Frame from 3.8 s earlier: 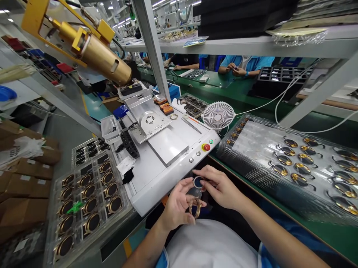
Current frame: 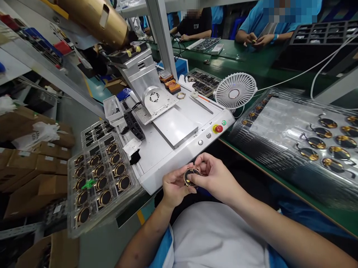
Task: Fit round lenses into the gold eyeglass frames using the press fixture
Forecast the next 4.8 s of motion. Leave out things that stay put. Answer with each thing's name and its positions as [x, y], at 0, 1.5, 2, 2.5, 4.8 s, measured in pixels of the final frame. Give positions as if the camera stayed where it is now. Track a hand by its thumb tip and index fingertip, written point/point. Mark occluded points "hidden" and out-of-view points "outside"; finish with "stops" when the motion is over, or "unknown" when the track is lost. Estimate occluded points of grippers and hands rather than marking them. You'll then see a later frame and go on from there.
left hand: [196, 191]/[186, 168] [192, 172]/[193, 162] [195, 173]/[185, 154] [196, 174]/[183, 155] [108, 144]/[108, 149]
right hand: [187, 178]/[196, 168] [195, 147]/[204, 151] [188, 174]/[192, 177] [190, 177]/[194, 181] [191, 68]/[192, 64]

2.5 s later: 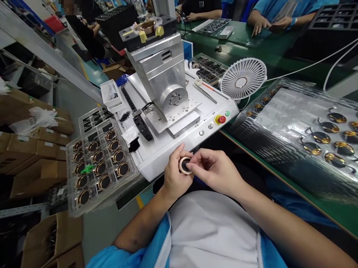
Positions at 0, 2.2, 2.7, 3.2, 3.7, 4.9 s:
gold round frame: [145, 27] [145, 27] [126, 5] [235, 67] [219, 134] [210, 166]
gold round frame: hidden hidden [88, 37] [142, 26] hidden hidden
left hand: [195, 164]/[182, 144] [104, 130]/[105, 135] [90, 52]/[96, 62] [155, 50]/[151, 43] [158, 106]/[154, 63] [214, 171]/[208, 158]
right hand: [189, 166]/[192, 170] [198, 41]/[199, 38] [136, 12]/[129, 4] [233, 77]/[228, 70] [215, 136]/[218, 116] unknown

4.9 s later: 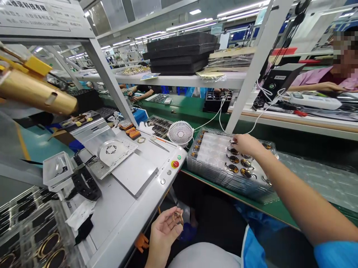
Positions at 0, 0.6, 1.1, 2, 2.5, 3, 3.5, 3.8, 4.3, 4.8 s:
gold round frame: [177, 218] [177, 226] [178, 238] [169, 242] [165, 238] [157, 243] [181, 232] [177, 232] [166, 227] [162, 224]
round black lens with ribbon cable: hidden [223, 148] [156, 211] [147, 217] [134, 221] [130, 221] [146, 201] [146, 208] [141, 216] [139, 227]
left hand: [182, 223]/[176, 209] [182, 234]/[176, 214] [185, 264]/[174, 208] [164, 264]/[172, 212] [162, 250]/[167, 209] [160, 259]/[154, 213] [189, 245]/[172, 204] [187, 252]/[174, 211] [174, 241]/[164, 215] [169, 240]/[157, 214]

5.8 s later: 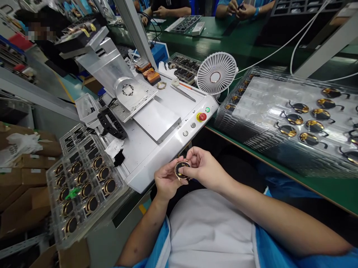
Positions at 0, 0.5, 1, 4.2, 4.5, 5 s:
gold round frame: [182, 170] [178, 168] [171, 166] hidden hidden hidden
gold round frame: hidden hidden [76, 36] [76, 36] [71, 36] [71, 16]
gold round frame: hidden hidden hidden hidden [58, 140] [28, 59]
round black lens with ribbon cable: [182, 170] [178, 168] [171, 166] hidden hidden hidden
left hand: [187, 182]/[175, 161] [183, 177]/[172, 161] [179, 173]/[162, 151] [53, 164]/[55, 180] [67, 143]/[70, 143] [38, 67]/[55, 76]
right hand: [177, 171]/[187, 161] [170, 171]/[184, 167] [171, 120]/[182, 123] unknown

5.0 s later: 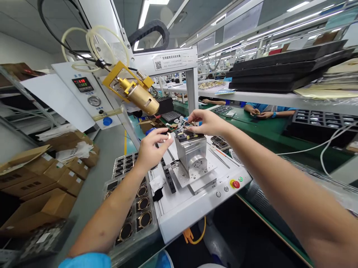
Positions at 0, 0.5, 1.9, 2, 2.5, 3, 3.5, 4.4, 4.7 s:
gold round frame: [189, 124] [263, 184] [235, 206] [235, 212] [233, 212] [222, 217] [225, 221] [220, 228] [212, 225]
gold round frame: [169, 136] [190, 130] hidden hidden hidden hidden hidden hidden hidden
round black lens with ribbon cable: [351, 212] [351, 212] [351, 212] [351, 212] [351, 212] [350, 208] [266, 206] [224, 208] [211, 200]
left hand: [172, 140]/[172, 142] [191, 132]/[192, 136] [226, 221]/[222, 201] [231, 220]/[227, 204] [229, 218]/[224, 201] [220, 221]/[217, 204] [228, 238]/[222, 203] [217, 236]/[218, 206] [212, 233]/[208, 202]
right hand: [189, 128]/[189, 124] [261, 188]/[258, 183] [236, 226]/[235, 196] [233, 229]/[234, 203] [232, 222]/[237, 212] outside/[349, 210] [272, 206]/[267, 189] [229, 209]/[228, 214] [215, 174]/[219, 175]

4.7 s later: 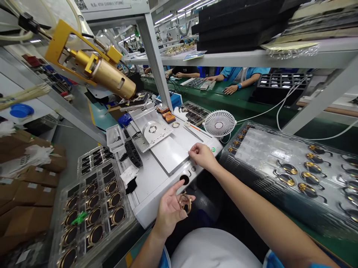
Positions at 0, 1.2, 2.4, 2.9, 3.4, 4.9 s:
gold round frame: [185, 204] [201, 202] [193, 196] [193, 195] [196, 196] [187, 190]
round black lens with ribbon cable: [184, 179] [205, 178] [200, 192] [201, 191] [200, 192] [187, 189]
left hand: [184, 213]/[183, 181] [205, 213]/[206, 188] [197, 209]/[188, 187] [196, 207]/[187, 186] [199, 206]/[189, 188] [193, 196]/[178, 177]
right hand: [189, 152]/[192, 152] [202, 181]/[203, 179] [195, 196]/[199, 187] [192, 194]/[198, 187] [190, 192]/[200, 196] [190, 188]/[194, 191]

